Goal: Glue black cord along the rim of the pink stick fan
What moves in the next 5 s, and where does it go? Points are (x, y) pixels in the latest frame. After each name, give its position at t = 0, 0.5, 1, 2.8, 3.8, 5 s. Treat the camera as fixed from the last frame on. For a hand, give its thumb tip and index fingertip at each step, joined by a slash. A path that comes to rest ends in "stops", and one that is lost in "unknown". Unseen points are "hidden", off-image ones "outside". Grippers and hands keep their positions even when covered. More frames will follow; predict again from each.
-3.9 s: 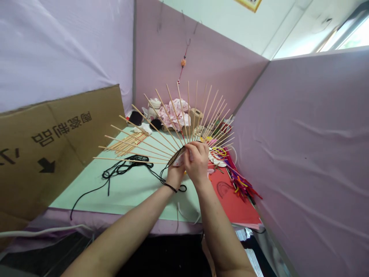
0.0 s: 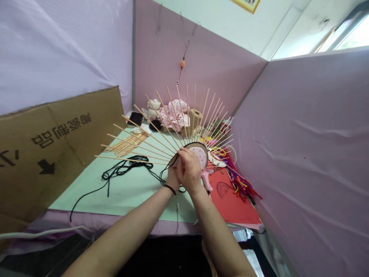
right hand: (182, 161)/(177, 152) (178, 164)/(175, 154) (190, 158)/(194, 146) (184, 163)/(184, 152) (179, 161)/(177, 152) (187, 161)/(182, 153)

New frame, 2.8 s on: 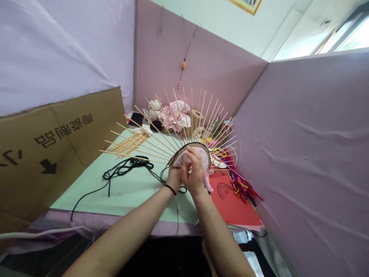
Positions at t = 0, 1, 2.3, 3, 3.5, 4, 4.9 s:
pink fan with wooden sticks: (187, 147) (188, 148) (188, 149) (188, 149) (187, 146) (189, 143) (179, 139)
long black cord: (161, 177) (162, 178) (163, 180) (163, 179) (159, 177) (158, 175) (152, 174)
right hand: (184, 163)/(184, 152) (180, 162)/(177, 153) (188, 162)/(183, 153) (185, 165)/(179, 157) (199, 167)/(204, 162) (202, 162)/(203, 160) (189, 154)/(187, 156)

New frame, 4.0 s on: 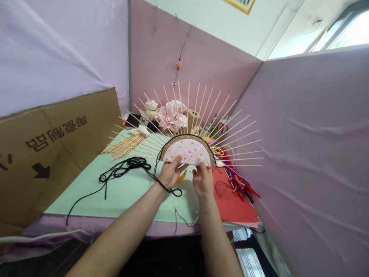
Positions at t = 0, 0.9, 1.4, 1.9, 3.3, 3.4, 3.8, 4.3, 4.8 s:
pink fan with wooden sticks: (186, 143) (176, 139) (168, 143) hidden (178, 139) (178, 138) (174, 136) (168, 138) (167, 139)
long black cord: (155, 175) (149, 175) (151, 178) (172, 172) (170, 168) (171, 166) (169, 163) (161, 158) (162, 159)
left hand: (182, 156)/(179, 152) (174, 149)/(171, 145) (173, 147)/(167, 140) unknown
right hand: (200, 162)/(200, 160) (186, 154)/(184, 156) (155, 184)/(164, 174) (192, 173)/(192, 175) (199, 178)/(204, 177) (199, 178)/(205, 175) (232, 127)/(230, 128) (227, 115)/(229, 116) (230, 109)/(231, 110)

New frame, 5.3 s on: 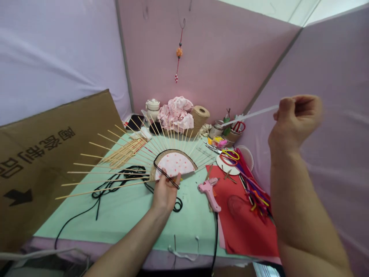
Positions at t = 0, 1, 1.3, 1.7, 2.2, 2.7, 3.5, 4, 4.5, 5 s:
pink fan with wooden sticks: (172, 157) (170, 167) stops
long black cord: (170, 180) (146, 188) stops
pink hot glue gun: (209, 192) (209, 192) (209, 192) (209, 187) (216, 184) (213, 186) (214, 187) (213, 189) (214, 189) (211, 194)
translucent glue stick: (251, 115) (210, 236) (201, 212) (173, 239) (183, 252) (181, 252) (186, 258) (191, 275) (187, 275) (168, 276)
left hand: (166, 170)/(166, 167) (165, 225)/(162, 215) (190, 228)/(192, 222) (184, 222)/(188, 229) (192, 243)/(196, 255) (190, 242)/(196, 254) (193, 246)/(198, 261) (200, 255)/(205, 273) (197, 255)/(202, 274) (185, 247)/(188, 260)
right hand: (285, 98)/(292, 103) (250, 209)/(247, 211) (224, 194)/(219, 194) (206, 192)/(212, 193) (215, 193)/(217, 186) (211, 196)/(214, 188) (211, 196)/(214, 191) (210, 199)/(215, 191) (211, 200)/(215, 192) (210, 206)/(216, 195)

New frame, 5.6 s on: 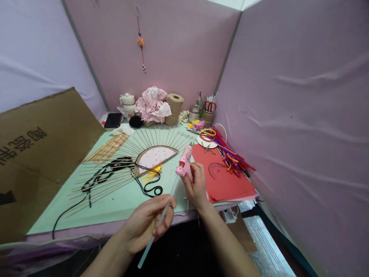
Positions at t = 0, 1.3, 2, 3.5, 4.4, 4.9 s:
pink fan with wooden sticks: (154, 152) (154, 152) (154, 152) (159, 134) (167, 131) (169, 126)
long black cord: (134, 171) (134, 171) (134, 171) (150, 172) (156, 171) (159, 165)
pink hot glue gun: (185, 164) (183, 168) (196, 149) (195, 138) (188, 157) (177, 153)
translucent glue stick: (161, 219) (156, 218) (228, 168) (225, 169) (233, 212) (215, 186)
left hand: (171, 197)/(175, 204) (174, 195)/(170, 193) (139, 186)/(137, 180) (151, 157)/(148, 150) (157, 151)/(156, 140) (152, 150)/(158, 144)
right hand: (184, 174)/(187, 164) (183, 178)/(187, 166) (189, 153)/(191, 152) (186, 141)/(188, 139) (177, 169)/(177, 162) (169, 167)/(168, 159)

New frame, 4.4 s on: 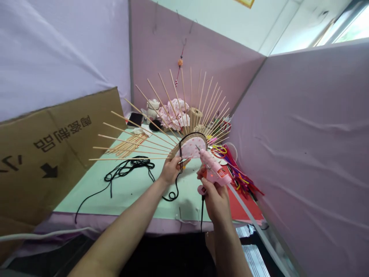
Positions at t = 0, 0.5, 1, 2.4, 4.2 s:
long black cord: (178, 175) (183, 170) (184, 176) (156, 180) (155, 181)
pink hot glue gun: (213, 168) (204, 163) (202, 165) hidden (194, 173)
translucent glue stick: (257, 227) (239, 200) (235, 195) hidden (234, 228)
right hand: (202, 177)/(201, 170) (195, 174)/(193, 167) (196, 175)/(194, 168) unknown

